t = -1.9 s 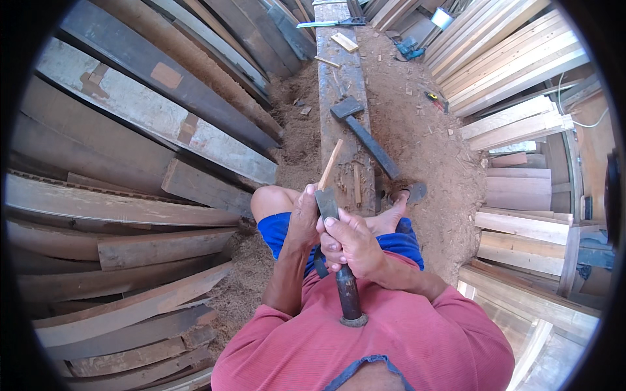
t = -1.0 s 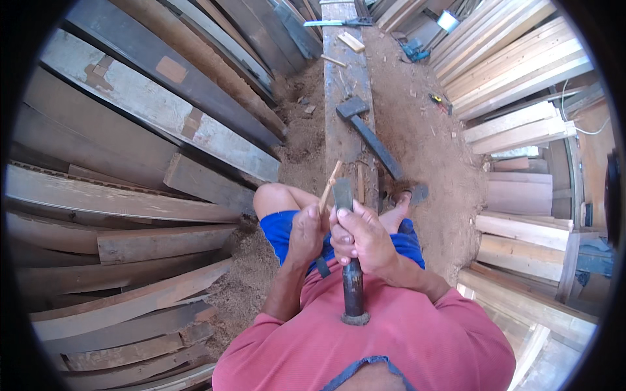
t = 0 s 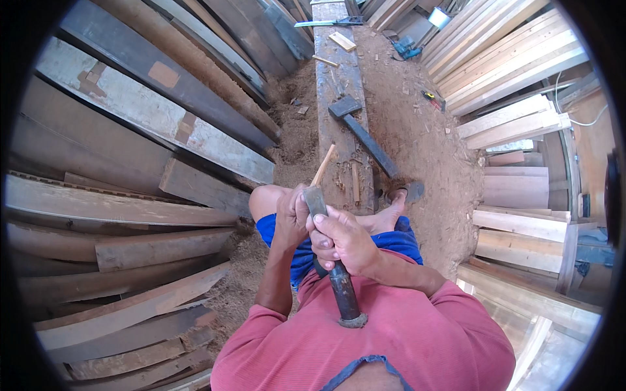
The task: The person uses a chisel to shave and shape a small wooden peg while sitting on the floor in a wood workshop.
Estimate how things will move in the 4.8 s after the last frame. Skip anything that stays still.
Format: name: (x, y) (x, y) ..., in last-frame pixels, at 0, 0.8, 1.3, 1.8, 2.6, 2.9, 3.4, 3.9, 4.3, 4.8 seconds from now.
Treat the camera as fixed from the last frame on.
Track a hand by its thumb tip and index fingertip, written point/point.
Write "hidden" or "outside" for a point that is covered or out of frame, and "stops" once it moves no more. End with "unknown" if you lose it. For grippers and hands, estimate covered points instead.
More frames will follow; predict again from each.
wide chisel with dark handle: (335, 258) (370, 212) (359, 208) (337, 256) (340, 254) (357, 248) (376, 210) (386, 200) (357, 236) (354, 251)
thin wooden peg: (321, 170) (332, 195) (329, 185) (322, 171) (329, 173) (335, 210) (347, 198) (352, 198) (338, 162) (341, 187)
left hand: (305, 191)/(310, 203) (318, 214)/(319, 229) (319, 190)/(337, 205) (308, 189)/(320, 200) (311, 190)/(325, 204) (312, 217)/(322, 233) (335, 208)/(339, 213) (336, 206)/(348, 222) (326, 179)/(337, 191) (326, 208)/(330, 209)
right hand: (317, 216)/(313, 226) (361, 177)/(356, 178) (362, 166)/(352, 166) (323, 215)/(316, 225) (329, 208)/(322, 217) (362, 204)/(352, 213) (359, 181)/(360, 182) (368, 175)/(365, 170) (357, 185)/(346, 185) (354, 205)/(345, 211)

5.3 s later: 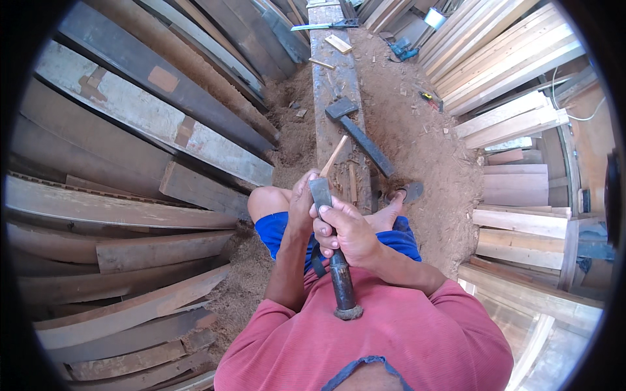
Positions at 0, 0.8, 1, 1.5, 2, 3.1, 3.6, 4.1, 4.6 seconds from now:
wide chisel with dark handle: (335, 249) (363, 240) (334, 250) (365, 247) (329, 254) (359, 205) (346, 229) (336, 253) (366, 215)
thin wooden peg: (333, 159) (319, 200) (326, 161) (332, 216) (322, 156) (334, 196) (326, 169) (325, 172) (330, 204)
left hand: (310, 175)/(323, 187) (311, 218)/(315, 230) (307, 187)/(315, 194) (316, 226)/(318, 230) (299, 171)/(319, 184) (320, 201)/(337, 215) (312, 182)/(328, 193) (308, 192)/(321, 204) (311, 209)/(332, 223)
right hand: (324, 208)/(317, 213) (362, 198)/(352, 204) (325, 204)/(318, 210) (361, 203)/(353, 210) (315, 211)/(310, 219) (344, 171)/(347, 182) (349, 179)/(339, 183) (327, 206)/(318, 215) (353, 180)/(346, 178)

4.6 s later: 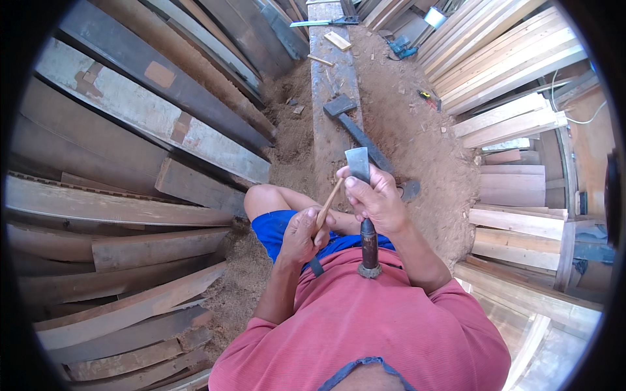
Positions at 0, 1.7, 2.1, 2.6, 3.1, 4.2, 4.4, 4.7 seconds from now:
wide chisel with dark handle: (365, 215) (345, 243) (354, 222) (334, 250) (381, 226) (374, 201) (365, 207) (333, 248)
thin wooden peg: (328, 203) (319, 203) (330, 199) (319, 180) (317, 219) (347, 193) (336, 177) (328, 159)
left hand: (309, 208)/(330, 222) (318, 213)/(316, 213) (324, 207)/(333, 214) (316, 201)/(318, 194) (319, 226)/(321, 229) (336, 205)/(346, 215) (328, 194)/(341, 204) (313, 176)/(324, 188)
right hand: (352, 179)/(345, 177) (339, 197)/(333, 201) (353, 178)/(345, 180) (324, 209)/(316, 215) (384, 186)/(377, 189) (360, 166)/(359, 171) (367, 163)/(361, 159) (327, 200)/(318, 203)

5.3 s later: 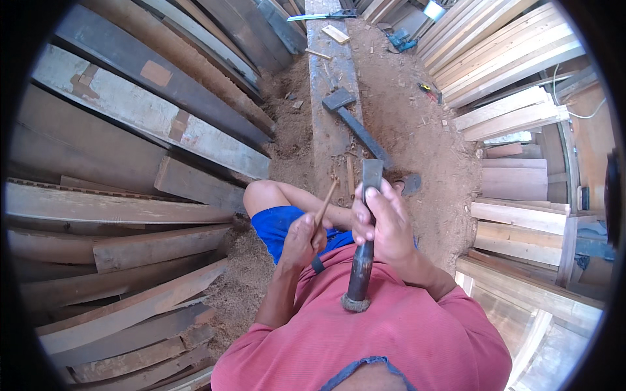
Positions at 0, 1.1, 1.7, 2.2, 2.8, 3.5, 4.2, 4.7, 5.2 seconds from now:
wide chisel with dark handle: (366, 238) (368, 212) (351, 221) (342, 247) (367, 198) (338, 252) (369, 233) (339, 249) (383, 216)
thin wooden peg: (324, 206) (334, 203) (327, 163) (322, 200) (337, 197) (324, 164) (321, 203) (331, 162) (334, 219)
left hand: (309, 211)/(326, 226) (317, 204)/(334, 226) (317, 179)/(330, 191) (315, 206)/(322, 221) (321, 202)/(338, 217) (308, 191)/(321, 197) (312, 216)/(324, 228) (308, 180)/(321, 193) (316, 222)/(328, 240)
right hand: (372, 191)/(359, 195) (355, 179)/(349, 176) (353, 172)/(343, 171) (338, 201)/(330, 209) (350, 166)/(348, 172) (328, 205)/(318, 212) (374, 184)/(362, 187) (328, 203)/(320, 210) (389, 173)/(379, 173)

